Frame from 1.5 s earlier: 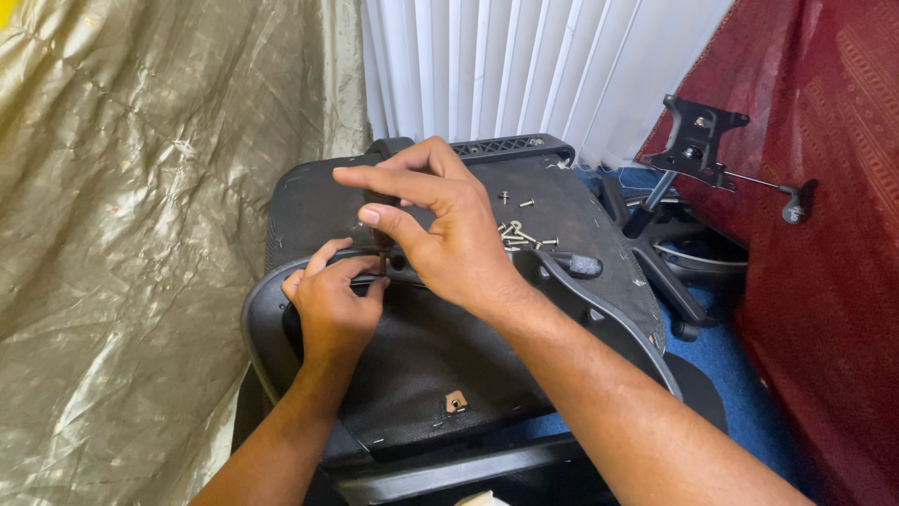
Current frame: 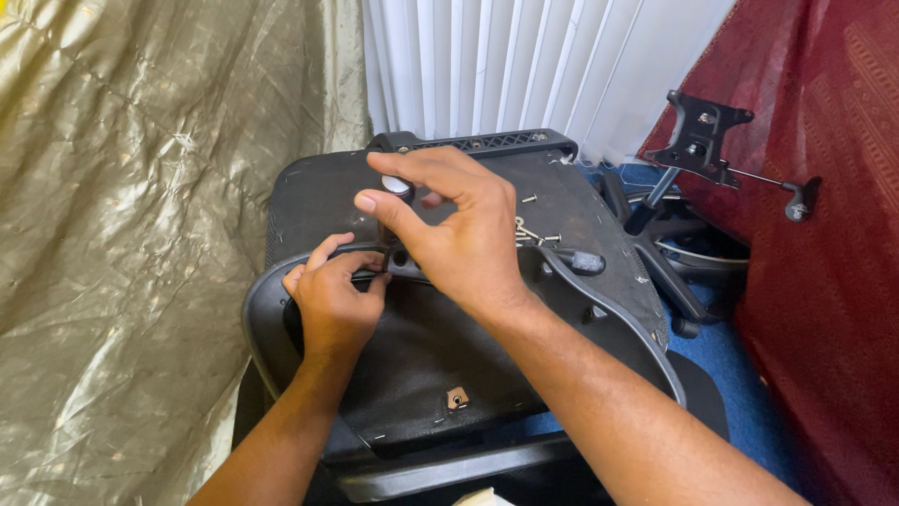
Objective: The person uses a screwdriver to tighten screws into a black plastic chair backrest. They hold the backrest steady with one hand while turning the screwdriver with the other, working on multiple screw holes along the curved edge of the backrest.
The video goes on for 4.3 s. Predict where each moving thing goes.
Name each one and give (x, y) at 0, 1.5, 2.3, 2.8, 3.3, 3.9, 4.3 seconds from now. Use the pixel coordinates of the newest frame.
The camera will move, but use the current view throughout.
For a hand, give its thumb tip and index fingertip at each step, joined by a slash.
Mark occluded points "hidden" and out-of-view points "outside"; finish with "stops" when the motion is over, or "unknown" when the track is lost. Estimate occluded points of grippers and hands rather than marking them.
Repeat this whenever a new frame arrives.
screwdriver with black and red handle: (392, 225) (374, 224) (389, 213) (382, 219) (380, 212) (382, 214) (379, 205)
left hand: (386, 276)/(381, 264) (387, 278)/(386, 263) (384, 277)/(381, 259) (382, 280)/(383, 251) (379, 263)/(383, 251) (380, 268)/(380, 256) (376, 263)/(384, 245)
right hand: (370, 200)/(377, 156) (366, 200)/(341, 182) (372, 204)/(364, 152) (367, 195)/(353, 163) (365, 180)/(346, 139) (366, 184)/(361, 140) (382, 173)/(353, 136)

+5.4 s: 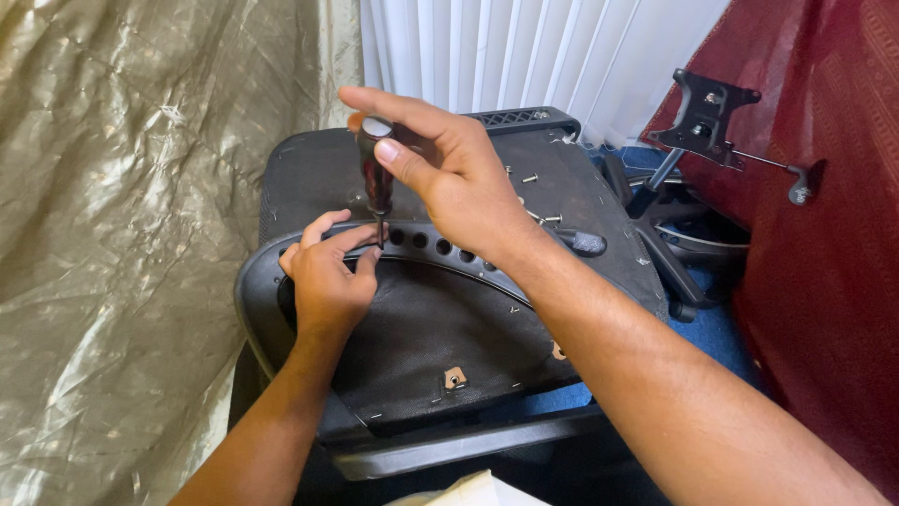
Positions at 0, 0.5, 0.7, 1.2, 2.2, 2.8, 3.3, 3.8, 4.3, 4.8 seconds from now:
right hand: (378, 151)/(347, 96) (374, 151)/(352, 102) (372, 156)/(350, 104) (372, 169)/(336, 115) (375, 169)/(333, 128) (400, 150)/(362, 105) (375, 158)/(354, 116) (387, 163)/(358, 116) (378, 159)/(352, 112) (372, 162)/(340, 121)

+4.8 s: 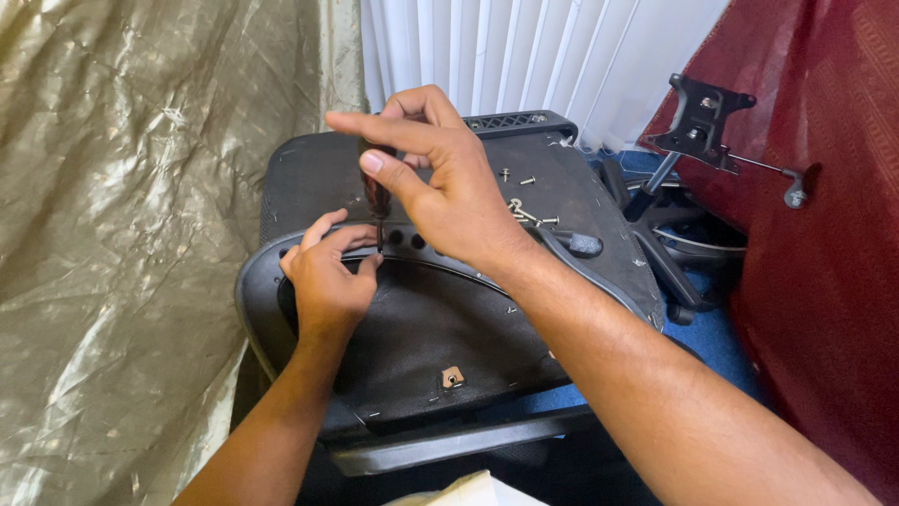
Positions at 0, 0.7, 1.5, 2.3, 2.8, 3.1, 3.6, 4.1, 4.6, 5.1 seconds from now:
screwdriver with black and red handle: (378, 194) (376, 187) (376, 187) (377, 200) (373, 189) (393, 194) (400, 198) (395, 195) (381, 194) (389, 194)
right hand: (372, 163)/(341, 122) (374, 152)/(345, 123) (377, 158)/(376, 129) (358, 185)/(351, 156) (379, 156)/(346, 119) (374, 158)/(370, 126) (363, 154)/(363, 140) (365, 180)/(371, 112) (384, 176)/(351, 126) (383, 165)/(376, 120)

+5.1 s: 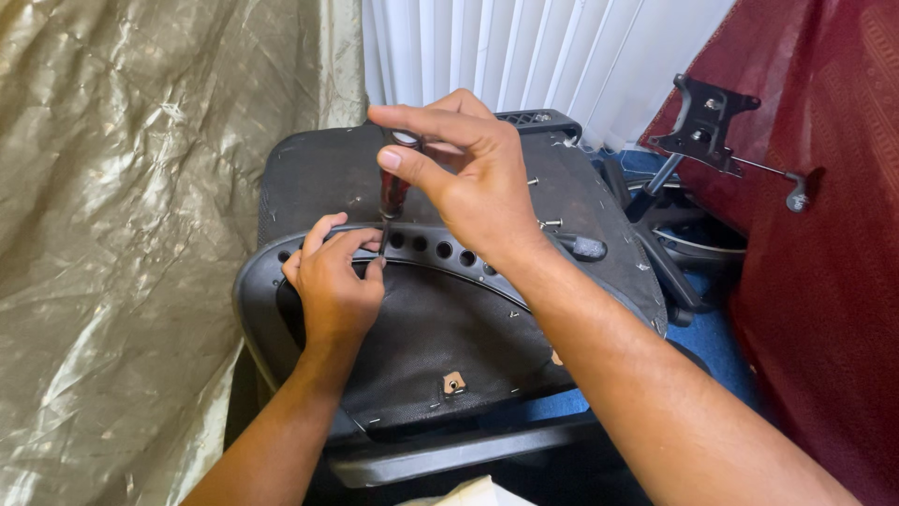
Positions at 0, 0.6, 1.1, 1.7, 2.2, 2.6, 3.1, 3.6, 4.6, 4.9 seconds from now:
right hand: (387, 163)/(381, 117) (387, 148)/(386, 120) (402, 137)/(369, 123) (386, 150)/(361, 117) (389, 147)/(372, 120) (399, 134)/(376, 129) (388, 144)/(360, 138) (389, 156)/(368, 125) (379, 149)/(346, 135) (364, 174)/(349, 137)

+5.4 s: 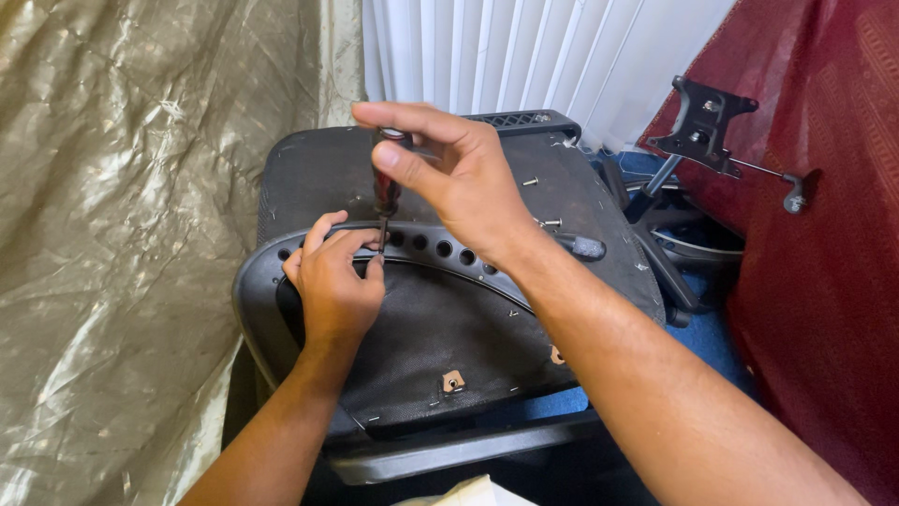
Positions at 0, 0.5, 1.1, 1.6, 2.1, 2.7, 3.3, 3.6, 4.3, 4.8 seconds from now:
left hand: (381, 260)/(382, 239) (380, 261)/(381, 239) (380, 261)/(381, 241) (378, 259)/(381, 238) (382, 259)/(388, 236) (382, 247)/(379, 237) (375, 242)/(384, 230) (378, 237)/(376, 228) (376, 267)/(371, 219) (381, 270)/(378, 226)
right hand: (378, 155)/(358, 113) (374, 157)/(340, 126) (365, 151)/(333, 120) (368, 152)/(355, 117) (375, 150)/(338, 146) (363, 166)/(336, 140) (377, 152)/(337, 145) (363, 162)/(337, 133) (372, 156)/(342, 108) (361, 154)/(347, 134)

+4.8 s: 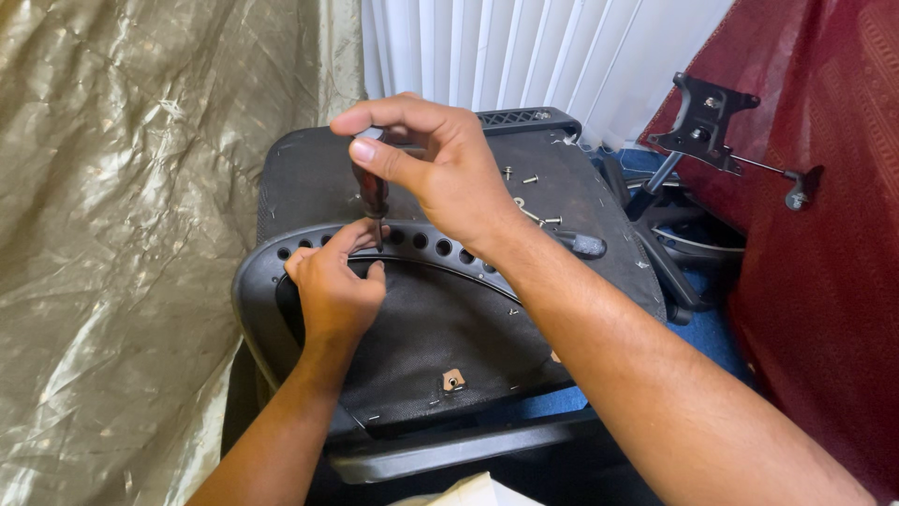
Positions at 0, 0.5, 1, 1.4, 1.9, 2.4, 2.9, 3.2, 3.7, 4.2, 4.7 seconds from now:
left hand: (380, 268)/(377, 225) (378, 264)/(378, 226) (379, 266)/(379, 229) (375, 264)/(380, 229) (380, 257)/(380, 230) (391, 248)/(384, 235) (389, 242)/(377, 236) (388, 246)/(383, 230) (390, 243)/(379, 235) (387, 248)/(388, 228) (386, 240)/(385, 224)
right hand: (358, 153)/(344, 132) (355, 158)/(343, 140) (378, 129)/(338, 136) (360, 158)/(340, 132) (370, 136)/(349, 140) (379, 136)/(345, 141) (338, 191)/(336, 149) (340, 183)/(323, 148) (346, 179)/(342, 150) (364, 169)/(319, 148) (358, 158)/(339, 133)

